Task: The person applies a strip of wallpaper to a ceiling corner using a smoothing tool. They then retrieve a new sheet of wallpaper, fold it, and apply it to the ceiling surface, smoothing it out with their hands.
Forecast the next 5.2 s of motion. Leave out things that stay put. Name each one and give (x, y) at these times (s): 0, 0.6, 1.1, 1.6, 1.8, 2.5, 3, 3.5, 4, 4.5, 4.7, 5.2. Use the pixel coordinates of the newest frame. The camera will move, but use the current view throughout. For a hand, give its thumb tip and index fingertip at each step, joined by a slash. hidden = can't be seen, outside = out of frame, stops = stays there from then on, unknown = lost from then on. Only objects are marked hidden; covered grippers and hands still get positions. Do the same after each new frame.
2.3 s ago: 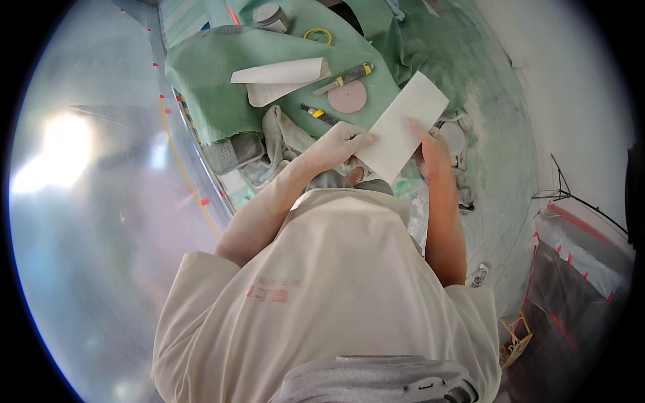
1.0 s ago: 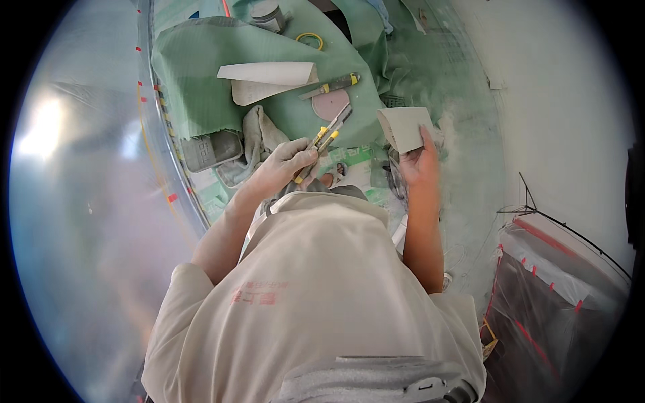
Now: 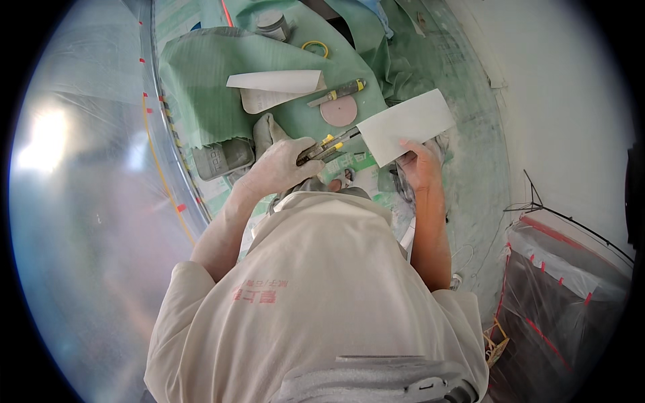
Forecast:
white sandpaper sheet: (405, 126) (404, 129) (403, 134) (403, 134) (405, 134) (399, 139) (402, 145) (396, 148) (403, 126) (398, 132) (399, 133) (393, 134)
yellow and black utility knife: (326, 147) (317, 147) (317, 146) (319, 149) (320, 149) (327, 152) (332, 149) (341, 136) stops
left hand: (320, 166)/(311, 156) (305, 158)/(304, 144) (301, 158)/(304, 140) (308, 159)/(309, 140) (309, 161)/(310, 140) (321, 163)/(315, 150) (318, 163)/(317, 147) (332, 151)/(334, 127) (334, 145)/(333, 122) (332, 152)/(332, 130) stops
right hand: (405, 140)/(402, 126) (405, 143)/(401, 129) (405, 149)/(400, 132) (404, 151)/(398, 136) (405, 150)/(399, 134) (399, 158)/(391, 141) (404, 166)/(397, 149) (395, 171)/(387, 152) (420, 136)/(403, 138) (407, 143)/(399, 123) (421, 122)/(406, 116) (414, 122)/(397, 121)

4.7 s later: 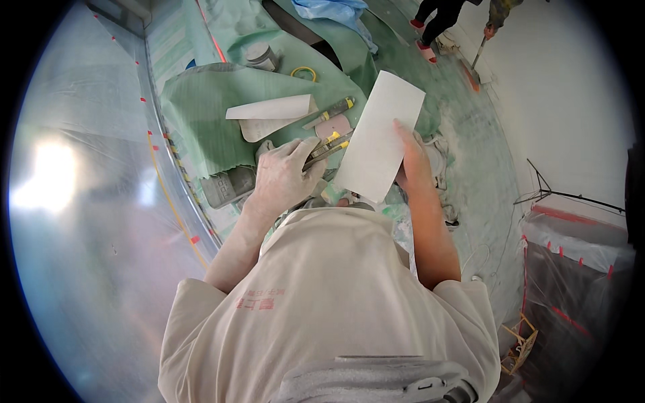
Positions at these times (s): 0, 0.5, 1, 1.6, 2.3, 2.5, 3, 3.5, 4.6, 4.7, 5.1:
white sandpaper sheet: (380, 136) (375, 139) (378, 142) (377, 144) (381, 152) (405, 140) (408, 139) (384, 146) (382, 157) (383, 159) (374, 163)
yellow and black utility knife: (329, 148) (329, 144) (334, 142) (336, 142) (348, 134) (309, 126) (334, 158) (335, 141) (328, 144) (328, 142) (327, 127)
left hand: (320, 162)/(317, 142) (320, 159)/(317, 140) (327, 155)/(325, 136) (331, 155)/(330, 132) (324, 148)/(321, 127) (297, 150)/(292, 128) (309, 177)/(310, 153) (329, 157)/(326, 133) (319, 160)/(320, 136) (315, 154)/(315, 131) (317, 144)/(314, 124)
right hand: (397, 121)/(384, 119) (393, 124)/(378, 126) (395, 130)/(383, 134) (394, 133)/(386, 141) (398, 138)/(390, 144) (431, 126)/(420, 123) (433, 120)/(416, 118) (403, 128)/(390, 135) (395, 141)/(384, 147) (394, 143)/(382, 151) (385, 150)/(376, 157)

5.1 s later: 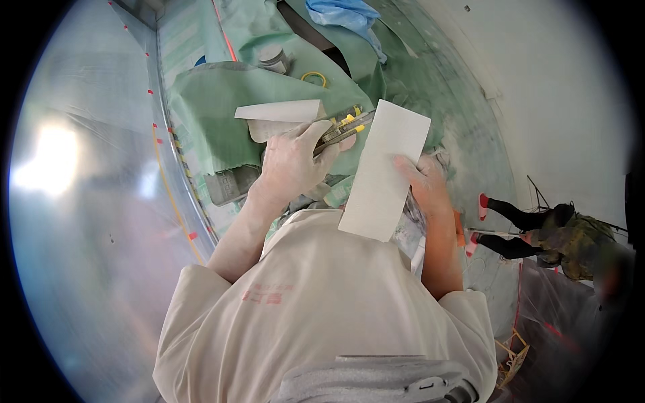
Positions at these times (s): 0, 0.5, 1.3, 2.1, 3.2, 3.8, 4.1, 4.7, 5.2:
white sandpaper sheet: (385, 169) (396, 143) (357, 136) (293, 127) (282, 108) (257, 108) (361, 171) outside outside
sandpaper half with printed back: hidden (447, 111) (408, 123) (323, 134) (323, 134) (323, 134) hidden hidden hidden
yellow and black utility knife: (343, 130) (307, 135) (280, 155) (280, 155) (280, 155) (280, 155) (280, 155) hidden hidden
left hand: (332, 146)/(329, 126) (300, 149)/(293, 143) (321, 152)/(317, 142) (280, 142)/(284, 135) (263, 119)/(256, 111) (276, 129)/(271, 122) (365, 187)/(377, 172) (380, 401)/(383, 402) outside
right hand: (397, 157)/(387, 163) (412, 139)/(406, 136) (402, 138)/(386, 136) (360, 174)/(353, 175) (397, 327)/(394, 320) (376, 316)/(373, 311) (374, 327)/(370, 320) outside outside

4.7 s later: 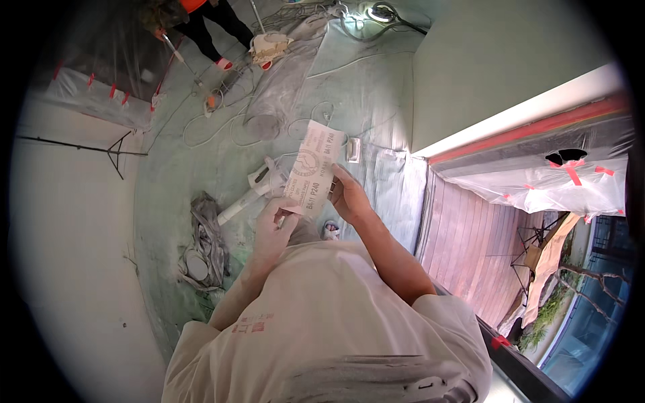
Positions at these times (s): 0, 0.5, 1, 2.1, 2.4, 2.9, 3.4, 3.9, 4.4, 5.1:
white sandpaper sheet: (313, 169) (384, 40) outside outside outside outside outside (557, 22) (580, 57) (602, 100)
left hand: (296, 216)/(295, 203) (360, 38)/(361, 35) outside outside outside outside outside (556, 21)/(558, 23) (579, 55)/(581, 59) (601, 97)/(601, 100)
right hand: (335, 166)/(322, 160) (386, 50)/(378, 54) outside outside outside outside outside (558, 22)/(558, 25) (581, 57)/(580, 59) (602, 99)/(601, 102)

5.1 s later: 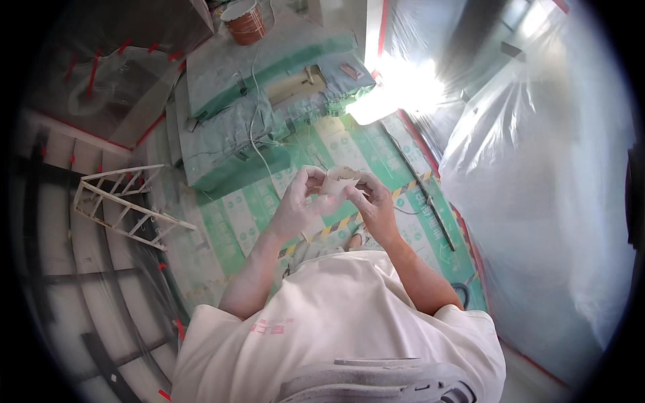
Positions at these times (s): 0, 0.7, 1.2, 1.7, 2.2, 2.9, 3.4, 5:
white sandpaper sheet: (341, 182) (379, 42) (384, 4) outside outside outside outside outside
left hand: (331, 199)/(325, 177) (379, 50)/(371, 30) (382, 7)/(379, 2) outside outside outside outside outside
right hand: (345, 192)/(347, 178) (379, 46)/(389, 43) (392, 7)/(388, 8) outside outside outside outside outside/(365, 7)

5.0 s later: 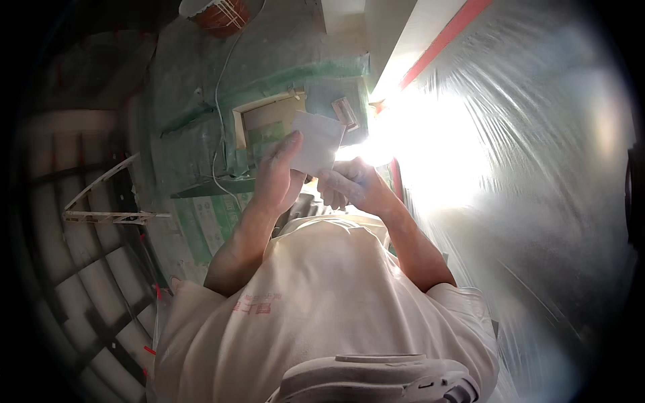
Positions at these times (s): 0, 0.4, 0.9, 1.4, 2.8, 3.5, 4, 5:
white sandpaper sheet: (315, 144) (321, 135) (311, 124) (338, 122) (316, 107) hidden hidden hidden
left hand: (294, 134)/(316, 136) (303, 114)/(322, 121) (309, 123)/(313, 126) (334, 121)/(336, 124) (312, 103)/(312, 106) (360, 84)/(358, 82) (369, 82)/(368, 83) (367, 85)/(368, 85)
right hand: (321, 171)/(321, 191) (336, 154)/(338, 172) (359, 141)/(357, 145) (358, 112)/(368, 108) (349, 110)/(363, 103) (346, 110)/(360, 106) stops

